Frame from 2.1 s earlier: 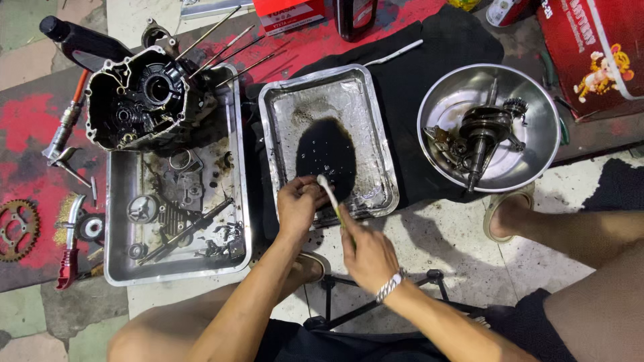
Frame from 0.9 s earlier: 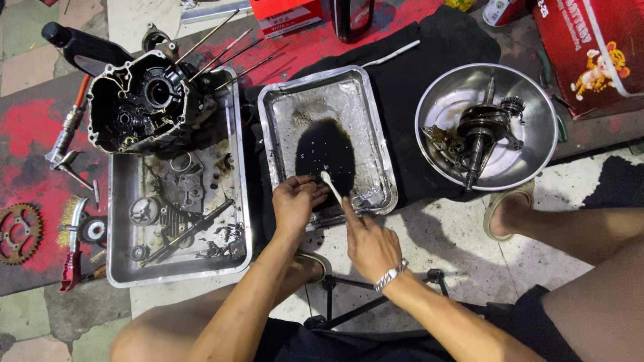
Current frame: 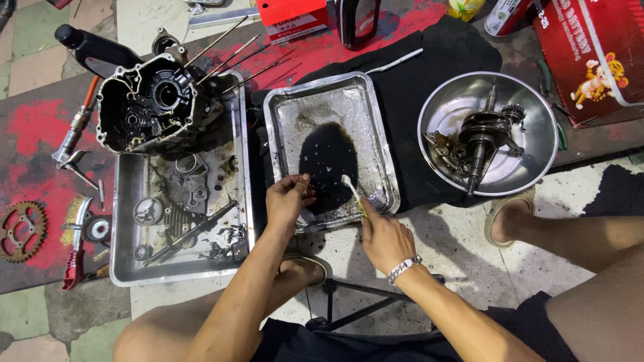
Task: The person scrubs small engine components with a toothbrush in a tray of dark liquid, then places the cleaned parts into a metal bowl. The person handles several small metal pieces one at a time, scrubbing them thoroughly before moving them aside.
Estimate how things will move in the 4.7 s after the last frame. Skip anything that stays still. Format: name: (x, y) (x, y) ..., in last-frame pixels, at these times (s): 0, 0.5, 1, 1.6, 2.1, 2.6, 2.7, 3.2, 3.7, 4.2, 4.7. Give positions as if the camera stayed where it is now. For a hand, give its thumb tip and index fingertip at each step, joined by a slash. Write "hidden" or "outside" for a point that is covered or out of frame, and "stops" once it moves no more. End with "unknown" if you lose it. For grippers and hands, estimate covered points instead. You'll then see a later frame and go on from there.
green and white toothbrush: (358, 201) (331, 207) (330, 200) (329, 204) (337, 195) (342, 197) (341, 198) (337, 200) (332, 203) stops
small dark oily metal piece: (307, 187) (311, 188) (312, 185) (312, 184) (318, 180) (319, 182) (317, 181) (316, 183) stops
right hand: (366, 220)/(367, 198) (337, 231)/(337, 202) (338, 227)/(336, 201) (333, 229)/(333, 200) (344, 218)/(345, 192) (346, 213)/(346, 190) (345, 222)/(344, 196) (343, 221)/(343, 196) (339, 227)/(338, 203) (338, 229)/(336, 200) (338, 225)/(336, 195)

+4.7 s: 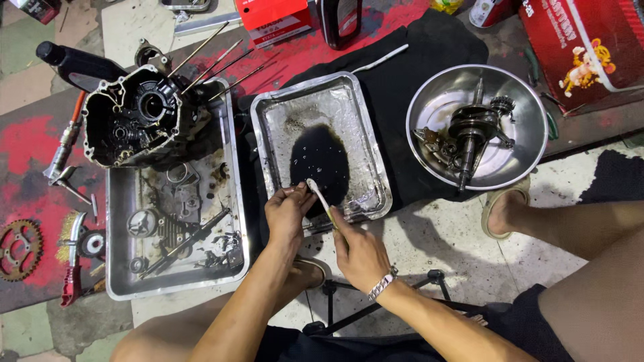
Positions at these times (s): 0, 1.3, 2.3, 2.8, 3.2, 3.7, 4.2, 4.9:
green and white toothbrush: (328, 209) (354, 188) (359, 207) (355, 204) (346, 198) (336, 213) (340, 202) (345, 208)
small dark oily metal piece: (307, 190) (315, 184) (323, 183) (323, 181) (316, 182) (310, 188) (312, 184) hidden
left hand: (301, 187)/(301, 188) (307, 179)/(308, 180) (321, 188)/(319, 175) (319, 189)/(316, 176) (309, 186)/(308, 180) (310, 188)/(308, 183) (302, 187)/(305, 182) (292, 184)/(293, 176)
right hand: (333, 230)/(330, 199) (360, 213)/(359, 189) (365, 225)/(365, 211) (360, 221)/(360, 200) (351, 222)/(351, 193) (342, 238)/(341, 208) (348, 225)/(345, 198) (350, 225)/(347, 201)

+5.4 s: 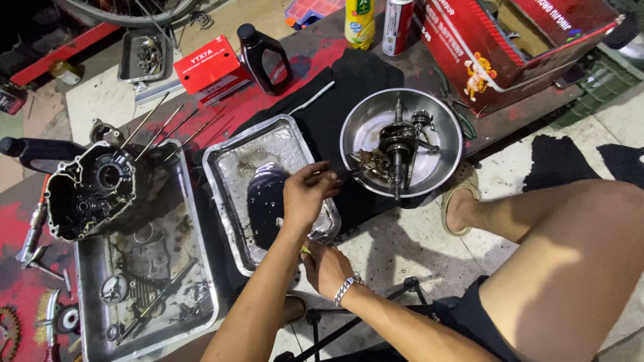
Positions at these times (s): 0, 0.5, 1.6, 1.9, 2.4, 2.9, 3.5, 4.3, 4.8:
green and white toothbrush: (304, 249) (296, 234) (289, 243) (294, 240) (305, 231) (297, 230) (289, 234) (303, 225) (297, 238)
square metal filter screen: hidden hidden hidden hidden (269, 232) (271, 216) (278, 212) (279, 209) (271, 212)
left hand: (330, 177)/(329, 166) (255, 223)/(256, 215) (211, 296)/(209, 287) (202, 291)/(201, 285) (263, 234)/(265, 236) (261, 221)/(262, 217) (265, 216)/(273, 205) (269, 218)/(272, 205) (265, 217)/(267, 204)
right hand: (306, 255)/(303, 243) (301, 248)/(297, 229) (295, 258)/(293, 239) (298, 253)/(298, 236) (314, 244)/(310, 224) (302, 243)/(300, 223) (294, 249)/(290, 225) (307, 247)/(304, 226) (303, 251)/(299, 225)

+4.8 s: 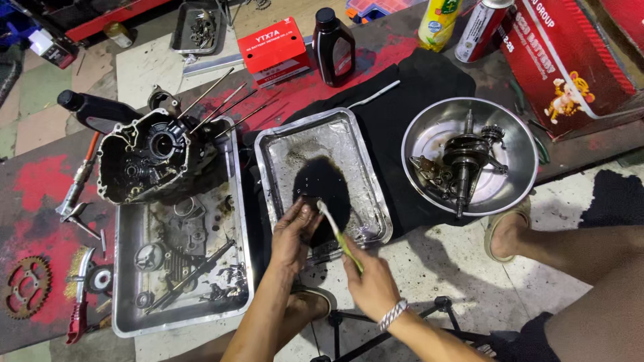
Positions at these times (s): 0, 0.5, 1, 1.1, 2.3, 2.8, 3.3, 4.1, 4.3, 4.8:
green and white toothbrush: (339, 236) (350, 228) (354, 231) (352, 228) (344, 226) (340, 231) (345, 225) (344, 222) (344, 219) (333, 226)
left hand: (305, 210)/(307, 197) (296, 208)/(300, 193) (303, 215)/(307, 194) (312, 217)/(308, 193) (321, 221)/(311, 198) (319, 219)/(308, 194) (321, 223)/(311, 197) (308, 215)/(304, 199) stops
right hand: (344, 251)/(342, 224) (354, 245)/(354, 222) (362, 248)/(362, 228) (360, 246)/(359, 226) (353, 251)/(349, 224) (351, 252)/(347, 228) (356, 246)/(351, 224) (353, 242)/(350, 219) (351, 238)/(349, 213) (347, 246)/(343, 221)

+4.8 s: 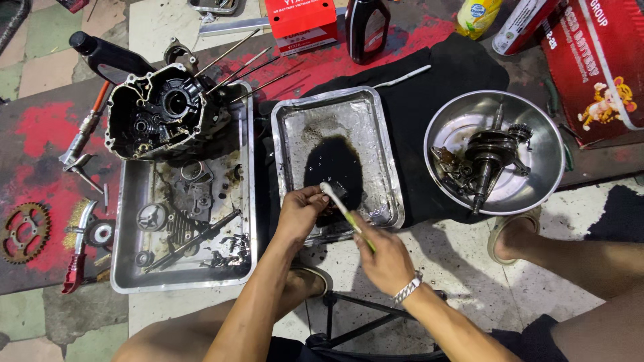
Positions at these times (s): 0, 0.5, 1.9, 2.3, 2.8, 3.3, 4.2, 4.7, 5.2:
green and white toothbrush: (347, 215) (348, 216) (358, 214) (344, 227) (362, 213) (382, 221) (377, 215) (374, 222) (366, 228)
square metal filter screen: (335, 191) (332, 189) (325, 187) (328, 185) hidden hidden hidden (298, 188) (395, 182)
left hand: (328, 199)/(330, 189) (326, 197)/(323, 187) (313, 193)/(311, 183) (314, 190)/(316, 180) (315, 189)/(311, 183) (345, 174)/(343, 169) (320, 179)/(313, 173) (311, 186)/(305, 182) (416, 168)/(406, 165)
right hand: (360, 237)/(358, 211) (360, 237)/(357, 210) (363, 241)/(362, 215) (354, 249)/(351, 220) (368, 240)/(367, 213) (383, 236)/(386, 216) (381, 232)/(381, 213) (378, 238)/(379, 221) (371, 244)/(373, 240)

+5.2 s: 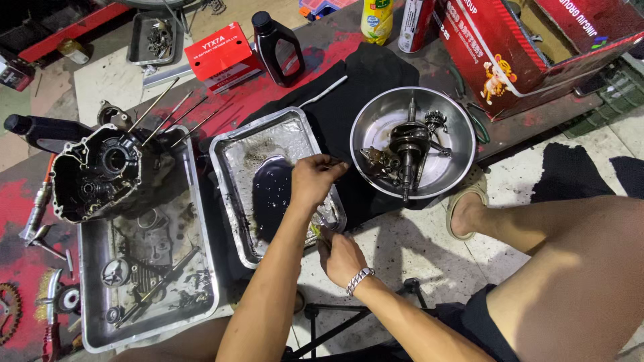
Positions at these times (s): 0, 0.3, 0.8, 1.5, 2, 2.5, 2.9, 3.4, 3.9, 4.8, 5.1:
green and white toothbrush: (316, 230) (310, 230) (307, 236) (299, 240) (298, 240) (293, 238) (306, 229) (300, 223) (287, 232) stops
square metal filter screen: (334, 184) (387, 169) stops
small round metal bearing: hidden hidden hidden hidden hidden (231, 242) (248, 230) (263, 227) (260, 219) (271, 213) (267, 210)
left hand: (342, 166)/(336, 166) (288, 187)/(279, 183) (184, 264)/(183, 258) (217, 288)/(212, 274) (209, 280)/(209, 278) (220, 250)/(228, 243) (242, 233)/(237, 221) (255, 230)/(257, 224) (253, 219)/(255, 217) (263, 222)/(264, 215) (259, 219)/(260, 214)
right hand: (322, 244)/(325, 240) (315, 241)/(314, 226) (314, 251)/(314, 233) (306, 256)/(307, 238) (305, 257)/(305, 240) (301, 255)/(300, 237) (313, 243)/(312, 224) (307, 241)/(306, 221) (296, 251)/(293, 226) (299, 253)/(296, 229) (300, 253)/(298, 230)

